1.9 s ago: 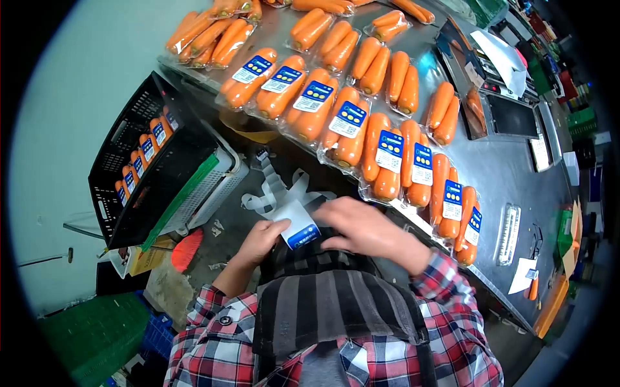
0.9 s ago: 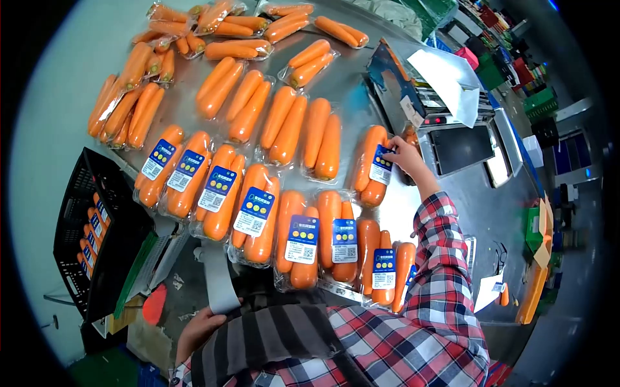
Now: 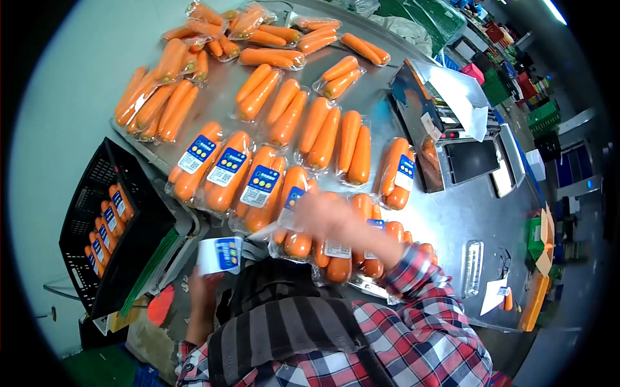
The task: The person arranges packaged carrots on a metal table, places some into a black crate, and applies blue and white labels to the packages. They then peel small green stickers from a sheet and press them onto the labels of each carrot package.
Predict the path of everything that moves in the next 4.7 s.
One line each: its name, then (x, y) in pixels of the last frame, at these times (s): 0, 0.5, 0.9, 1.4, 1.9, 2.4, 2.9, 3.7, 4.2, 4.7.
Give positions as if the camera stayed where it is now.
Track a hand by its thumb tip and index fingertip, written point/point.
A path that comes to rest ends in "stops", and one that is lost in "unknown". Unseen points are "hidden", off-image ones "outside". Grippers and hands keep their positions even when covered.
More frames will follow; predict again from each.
strip of blue and white labels: (219, 255) (259, 273) (237, 264) (225, 264) (219, 264) (241, 296) (173, 262) (167, 228) (177, 235) (153, 220)
blue and white label: (274, 226) (359, 145) stops
blue and white label: (227, 254) (235, 263) (244, 272) (231, 270) (271, 221) (321, 128) stops
blue and white label: hidden hidden hidden hidden (237, 261) (212, 266) (186, 270) (290, 99) (288, 106) (288, 106)
left hand: (205, 266)/(213, 263) (257, 306)/(264, 298) (222, 264)/(234, 269) (210, 264)/(223, 275) (193, 270)/(200, 267) (247, 316)/(251, 306) (176, 266)/(186, 267) (154, 231)/(165, 230) (170, 238)/(180, 249) (155, 221)/(163, 219)
right hand: (305, 233)/(303, 225) (362, 140)/(370, 127) (262, 259)/(246, 235) (253, 269)/(244, 250) (293, 209)/(286, 204) (325, 120)/(330, 110) (185, 268)/(170, 256) (294, 87)/(302, 86) (231, 120)/(236, 112) (158, 220)/(155, 218)

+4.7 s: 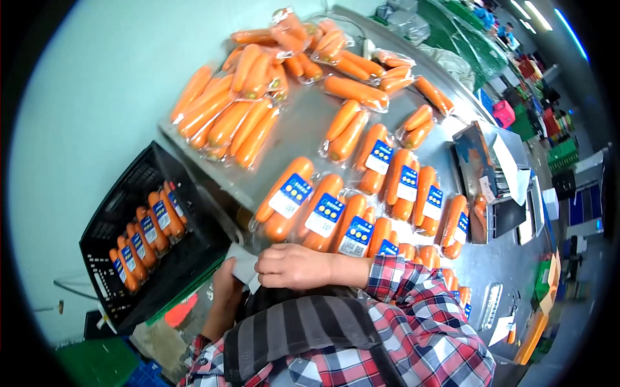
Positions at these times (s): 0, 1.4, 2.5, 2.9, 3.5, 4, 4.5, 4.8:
strip of blue and white labels: (244, 266) (235, 274) (237, 279) (238, 281) (250, 288) (265, 288) (238, 227) (247, 203)
blue and white label: hidden (247, 271) (422, 123) stops
left hand: (231, 258)/(240, 255) (238, 274)/(241, 268) (263, 233)/(266, 243) (260, 246)/(265, 255) (240, 307)/(243, 309) (258, 298)/(269, 302) (230, 236)/(230, 239) (241, 197)/(229, 199)
right hand: (275, 281)/(274, 280) (261, 272)/(255, 258) (422, 122)/(431, 119) (430, 132)/(440, 123) (249, 321)/(247, 309) (273, 327)/(274, 322) (318, 323)/(320, 304) (311, 317)/(313, 303)

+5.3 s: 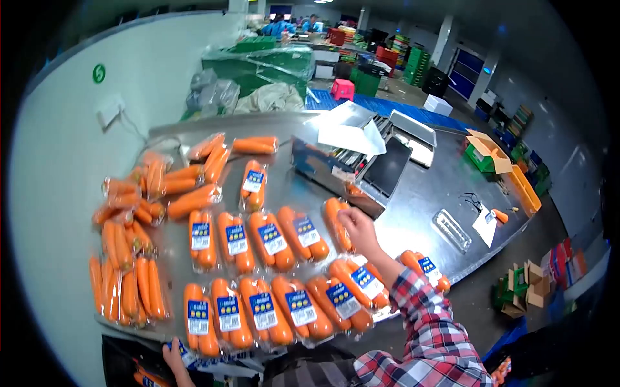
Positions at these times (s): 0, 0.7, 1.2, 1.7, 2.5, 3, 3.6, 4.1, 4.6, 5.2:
strip of blue and white labels: (186, 356) hidden hidden (203, 367) stops
sheet of small green stickers: (351, 133) (329, 122) (218, 327) outside outside outside outside outside outside outside
left hand: (174, 339)/(175, 341) (157, 299)/(154, 292) (182, 342)/(161, 305) outside outside outside outside outside outside outside
right hand: (344, 218)/(341, 214) (346, 165)/(347, 146) outside/(286, 374) outside/(230, 386) outside outside outside outside outside outside

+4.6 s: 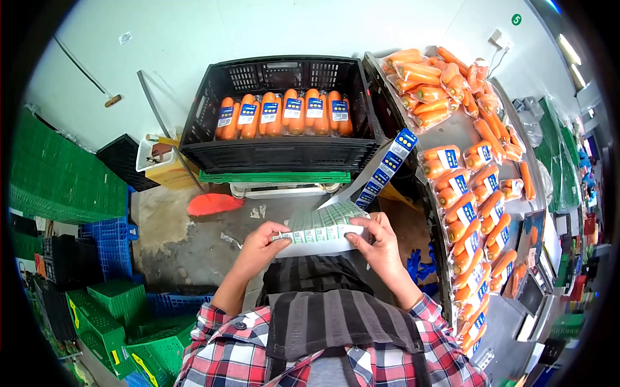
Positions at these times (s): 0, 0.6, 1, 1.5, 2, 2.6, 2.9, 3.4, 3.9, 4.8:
sheet of small green stickers: (320, 233) (312, 241) (309, 246) (309, 245) (309, 249) (308, 246) (309, 249) (298, 247) (271, 239) (213, 185)
left hand: (288, 242)/(288, 233) (284, 245)/(283, 241) (277, 238)/(276, 238) (277, 238)/(277, 222) (279, 244)/(280, 238) (287, 249)/(291, 224) (291, 249)/(294, 241) (278, 242)/(279, 243) (249, 235)/(251, 236) (195, 183)/(197, 185)
right hand: (350, 239)/(354, 224) (344, 245)/(347, 237) (345, 244)/(349, 241) (343, 249)/(348, 246) (343, 252)/(347, 249) (345, 252)/(347, 249) (345, 252)/(348, 249) (334, 249)/(339, 250) (302, 242)/(305, 238) (233, 174)/(231, 166)

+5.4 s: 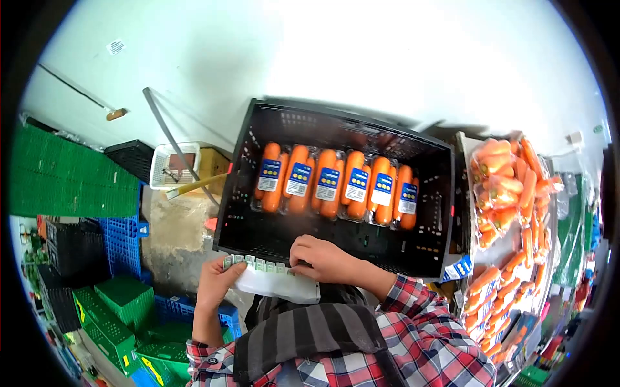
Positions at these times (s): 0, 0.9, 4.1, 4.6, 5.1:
sheet of small green stickers: (271, 278) (178, 280) hidden hidden (167, 235)
labeled carrot package: (356, 185) (356, 185) hidden hidden (382, 204)
left hand: (242, 267)/(243, 266) (155, 273)/(157, 271) unknown
right hand: (294, 269)/(298, 262) (271, 157)/(273, 162) unknown

